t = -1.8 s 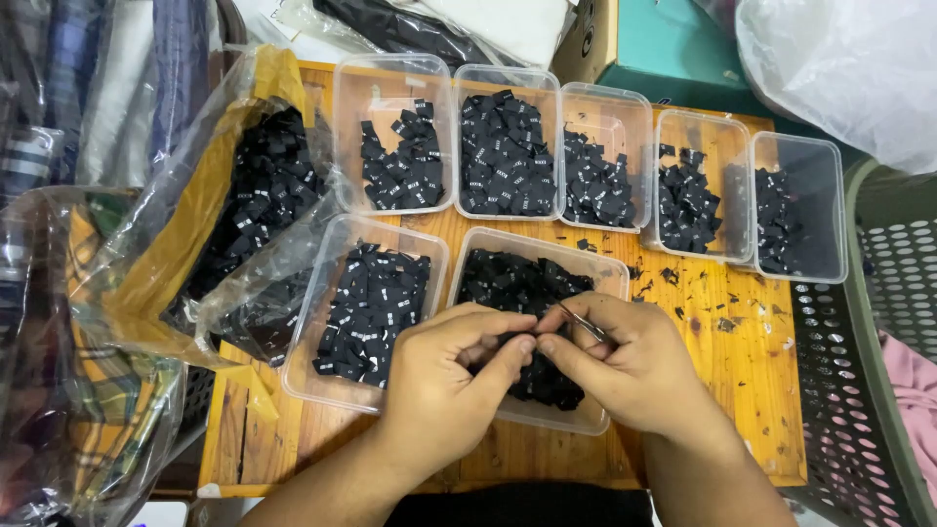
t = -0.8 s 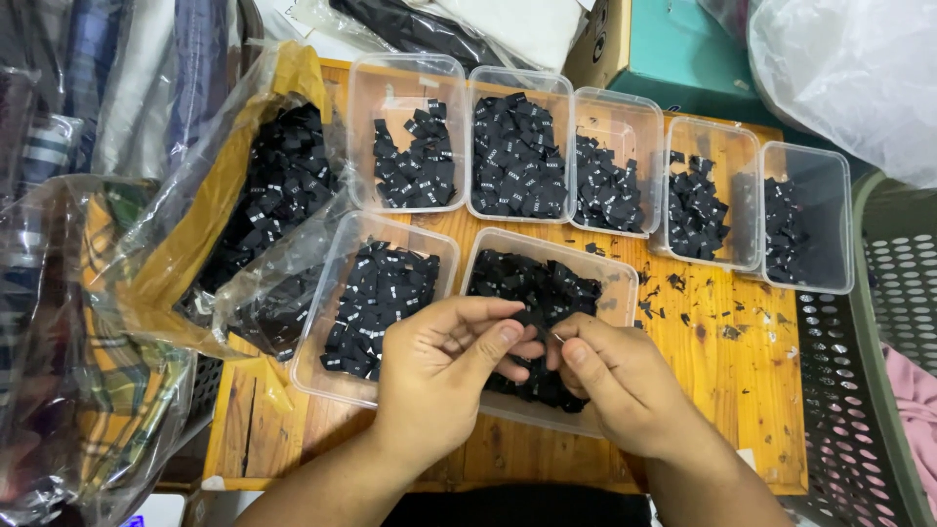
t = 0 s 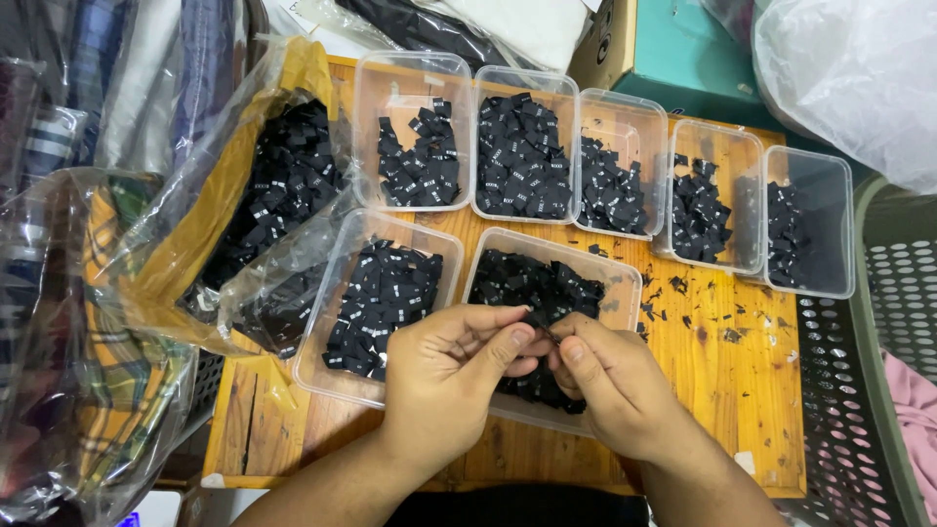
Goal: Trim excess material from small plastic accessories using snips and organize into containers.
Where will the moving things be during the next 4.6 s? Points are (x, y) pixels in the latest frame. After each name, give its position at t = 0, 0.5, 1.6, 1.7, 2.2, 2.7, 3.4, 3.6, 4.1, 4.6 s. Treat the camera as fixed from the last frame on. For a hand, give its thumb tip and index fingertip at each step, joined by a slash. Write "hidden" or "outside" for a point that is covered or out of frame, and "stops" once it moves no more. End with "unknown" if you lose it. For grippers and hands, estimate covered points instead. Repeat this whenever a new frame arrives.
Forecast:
black metal thread snips: (549, 335) (549, 339) (551, 339) (551, 339) (549, 341) (599, 323) (690, 227) (683, 224) (566, 311) (501, 333)
small black size tag: (531, 318) (532, 318) (534, 320) (534, 320) (533, 322) (552, 343) (651, 225) hidden hidden hidden
left hand: (523, 335)/(527, 312) (521, 333)/(528, 317) (525, 338)/(529, 319) (526, 338)/(530, 320) (523, 338)/(529, 323) (533, 349)/(530, 303) (476, 322)/(485, 301) (453, 313)/(462, 303) (372, 327)/(377, 292) (372, 331)/(377, 299)
right hand: (568, 345)/(548, 367) (564, 347)/(558, 376) (572, 344)/(569, 385) (569, 344)/(571, 385) (563, 345)/(559, 382) (582, 342)/(559, 334) (652, 224)/(651, 240) (650, 225)/(642, 218) (553, 332)/(585, 342) (505, 365)/(532, 343)

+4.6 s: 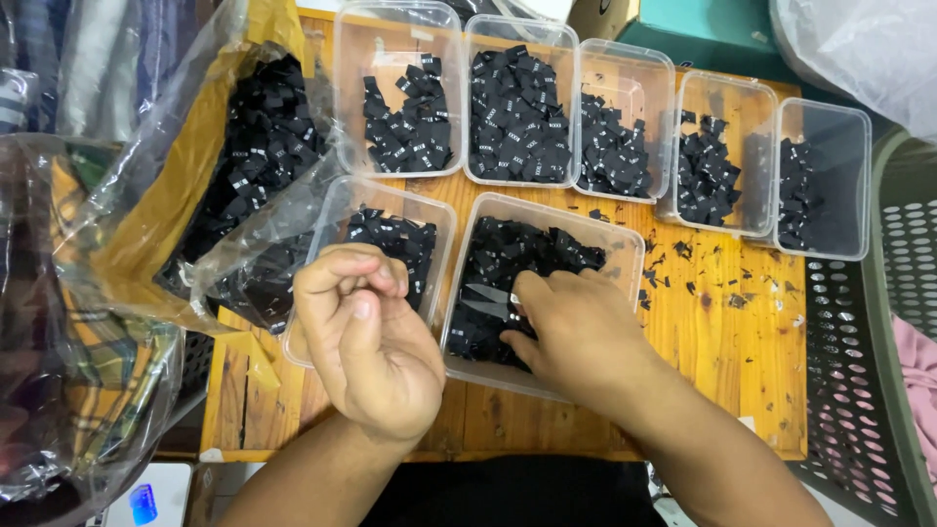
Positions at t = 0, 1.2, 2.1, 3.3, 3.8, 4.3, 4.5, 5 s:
black metal thread snips: (505, 305) (601, 364) (648, 270) (548, 313) (546, 314) (548, 315) (557, 314) (595, 312)
small black size tag: hidden (532, 286) (533, 293) (528, 301) (527, 304) (529, 305) (528, 303) (540, 299)
left hand: (366, 305)/(371, 271) (533, 306)/(522, 289) (528, 306)/(533, 296) (522, 306)/(525, 320) (521, 306)/(525, 324) (520, 307)/(524, 325) (520, 305)/(526, 320) (531, 310)/(542, 300)
right hand: (509, 338)/(536, 315) (542, 307)/(591, 332) (589, 293)/(625, 318) (562, 317)/(573, 360) (561, 319)/(578, 358) (558, 320)/(581, 359) (574, 318)/(588, 361) (534, 342)/(595, 353)

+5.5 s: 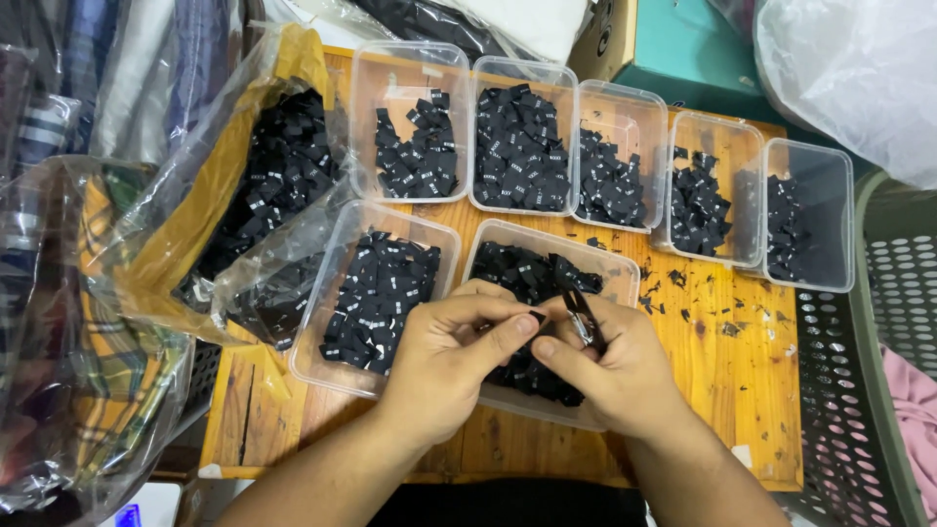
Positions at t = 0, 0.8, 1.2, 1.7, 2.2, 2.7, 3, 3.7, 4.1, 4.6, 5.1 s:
black metal thread snips: (581, 318) (587, 318) (579, 320) (585, 302) (540, 329) (536, 324) (535, 322) (592, 308) (598, 294) (621, 287) (694, 217)
small black size tag: (537, 316) (527, 331) (528, 327) (522, 318) (511, 306) (513, 306) (513, 306) (539, 318) (547, 313) (560, 293) (650, 207)
left hand: (531, 325)/(536, 315) (516, 325)/(534, 288) (519, 325)/(540, 291) (521, 329)/(520, 319) (508, 322)/(494, 314) (508, 316)/(486, 291) (507, 314)/(485, 289) (533, 328)/(516, 302) (517, 327)/(517, 277) (507, 317)/(506, 263) (441, 303)/(432, 289)
right hand: (535, 342)/(587, 363) (550, 347)/(546, 344) (540, 342)/(552, 352) (609, 306)/(559, 328) (549, 343)/(542, 363) (545, 343)/(538, 355) (545, 343)/(538, 352) (565, 325)/(549, 313) (563, 316)/(553, 307) (569, 296)/(569, 292) (655, 207)/(655, 214)

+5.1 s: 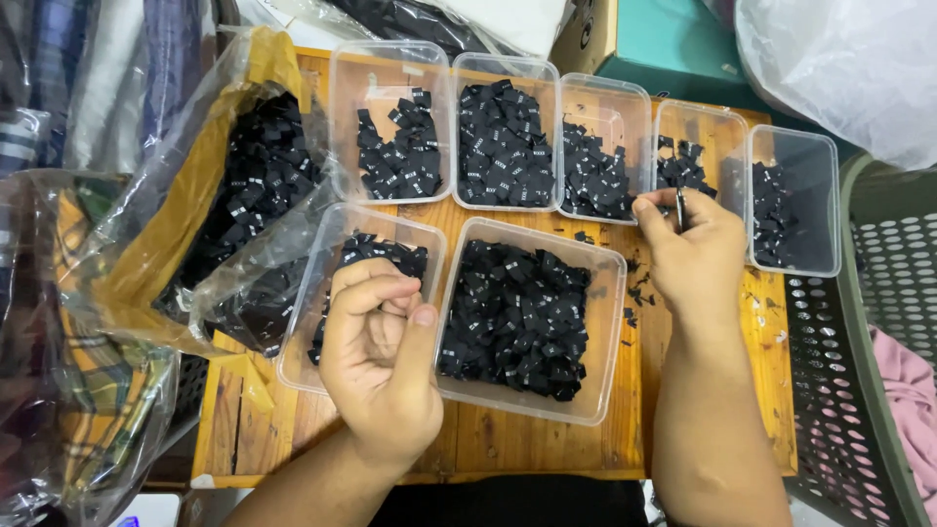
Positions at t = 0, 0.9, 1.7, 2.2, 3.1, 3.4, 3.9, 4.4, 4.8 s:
black metal thread snips: (681, 209) (502, 331) (551, 425) (604, 316) (586, 307) (545, 320) (523, 325) stops
small black size tag: hidden hidden (531, 333) (518, 319) (527, 318) (509, 310) (499, 310) stops
left hand: (426, 305)/(415, 292) (424, 305)/(398, 287) (525, 336)/(537, 347) (513, 325)/(519, 329) (520, 332)/(523, 323) (506, 317)/(505, 317) (496, 315)/(497, 315) stops
right hand: (642, 200)/(642, 207) (539, 334)/(541, 334) (532, 344)/(536, 348) (556, 327)/(551, 318) (560, 316)/(543, 316) (561, 328)/(544, 360) (535, 344)/(518, 339) stops

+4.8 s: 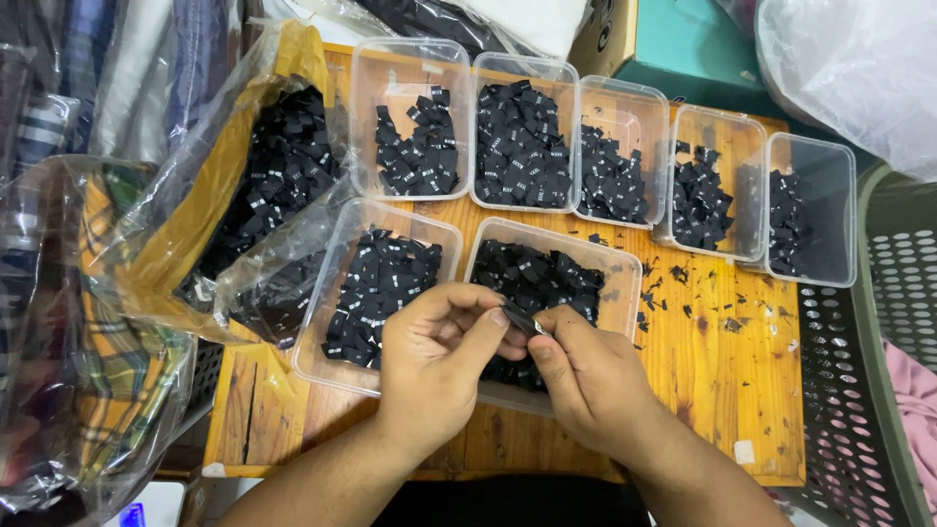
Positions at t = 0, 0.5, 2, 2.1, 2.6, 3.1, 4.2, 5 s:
black metal thread snips: (527, 322) (528, 321) (584, 332) (595, 328) (610, 324) (596, 338) (594, 328) (550, 332)
small black size tag: (505, 307) (506, 307) (536, 339) (546, 339) (551, 333) (558, 342) (536, 327) (516, 319)
left hand: (501, 313)/(504, 310) (503, 313)/(509, 310) (514, 333)/(536, 327) (509, 337)/(544, 328) (525, 344)/(546, 314) (542, 346)/(560, 337) (532, 340)/(541, 312) (512, 327)/(516, 324)
right hand: (537, 343)/(528, 339) (540, 344)/(531, 336) (536, 352)/(595, 374) (547, 349)/(598, 367) (558, 341)/(565, 341) (557, 356)/(556, 336) (550, 335)/(551, 333) (551, 348)/(536, 337)

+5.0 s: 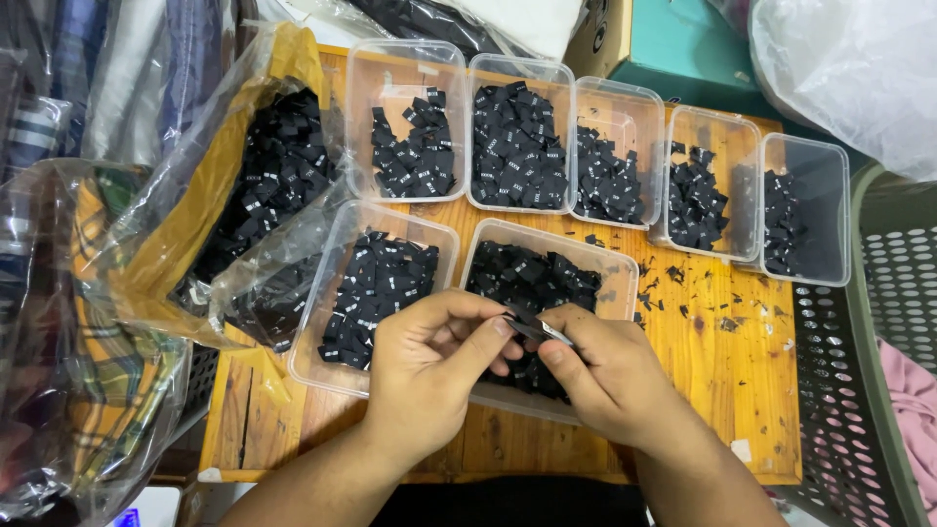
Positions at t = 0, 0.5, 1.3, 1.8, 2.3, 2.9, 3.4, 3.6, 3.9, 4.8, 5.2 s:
black metal thread snips: (545, 331) (543, 329) (544, 329) (545, 330) (543, 331) (586, 316) (605, 239) (608, 190) (595, 174) (546, 271) (529, 273)
small black size tag: (511, 318) (512, 317) (513, 318) (513, 321) (517, 327) (538, 331) (547, 245) (567, 191) hidden hidden hidden
left hand: (507, 326)/(510, 323) (510, 327)/(511, 323) (510, 328)/(509, 322) (511, 328)/(511, 325) (518, 334)/(518, 341) (522, 340)/(521, 288) (454, 307)/(452, 277) (440, 310)/(434, 283) (435, 312)/(426, 280) (411, 316)/(388, 280) (412, 318)/(393, 282)
right hand: (546, 347)/(531, 336) (545, 344)/(534, 339) (544, 344)/(542, 348) (546, 345)/(543, 344) (547, 347)/(546, 348) (552, 333)/(546, 318) (562, 242)/(562, 254) (571, 189)/(572, 202) (579, 183)/(582, 149) (545, 277)/(526, 240) (529, 281)/(521, 255)

